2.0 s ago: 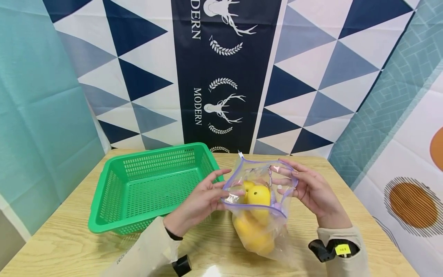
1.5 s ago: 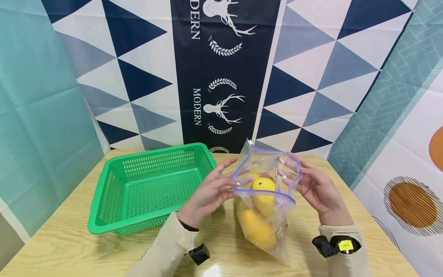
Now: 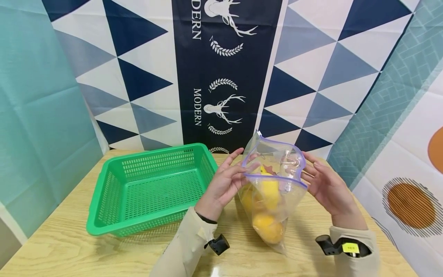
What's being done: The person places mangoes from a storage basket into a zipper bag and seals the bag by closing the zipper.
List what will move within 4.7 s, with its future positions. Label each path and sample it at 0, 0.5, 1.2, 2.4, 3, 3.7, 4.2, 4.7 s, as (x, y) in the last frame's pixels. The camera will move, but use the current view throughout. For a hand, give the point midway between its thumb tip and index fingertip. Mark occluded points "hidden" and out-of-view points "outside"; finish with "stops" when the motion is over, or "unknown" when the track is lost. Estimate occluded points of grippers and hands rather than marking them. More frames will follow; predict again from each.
clear zipper bag of mangoes: (271, 192) (271, 192) (271, 192) (272, 193) (281, 196) stops
left hand: (252, 158) (252, 157) (251, 158) (242, 153) (253, 166) (248, 163) stops
right hand: (314, 158) (320, 179) (302, 182) (319, 185) (338, 180) (339, 167) (336, 166) (352, 160)

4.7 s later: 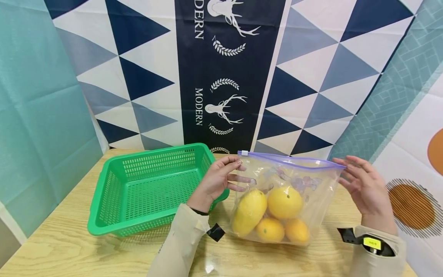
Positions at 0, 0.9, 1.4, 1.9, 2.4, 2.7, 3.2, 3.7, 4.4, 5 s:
clear zipper bag of mangoes: (282, 199) (279, 201) (279, 201) (279, 203) (280, 204) (281, 207) (280, 208) stops
right hand: (354, 161) (287, 147) (268, 147) (261, 156) (259, 159) (257, 162) (261, 165) (266, 165) (274, 168) (278, 170)

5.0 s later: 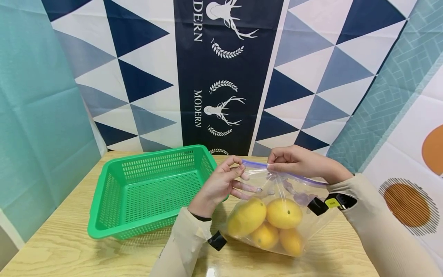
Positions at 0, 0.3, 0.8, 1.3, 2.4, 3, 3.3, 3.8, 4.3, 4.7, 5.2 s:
right hand: (278, 170) (275, 166) (273, 167) (279, 169) (294, 167) (300, 169) (303, 169) (310, 169) (315, 170) (320, 170) (326, 171)

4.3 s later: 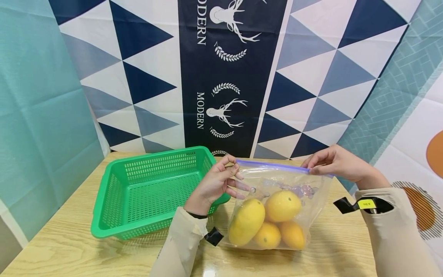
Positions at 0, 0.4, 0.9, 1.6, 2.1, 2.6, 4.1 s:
right hand: (317, 172) (322, 172) (328, 173) (338, 175) (343, 176) (342, 176) (334, 172)

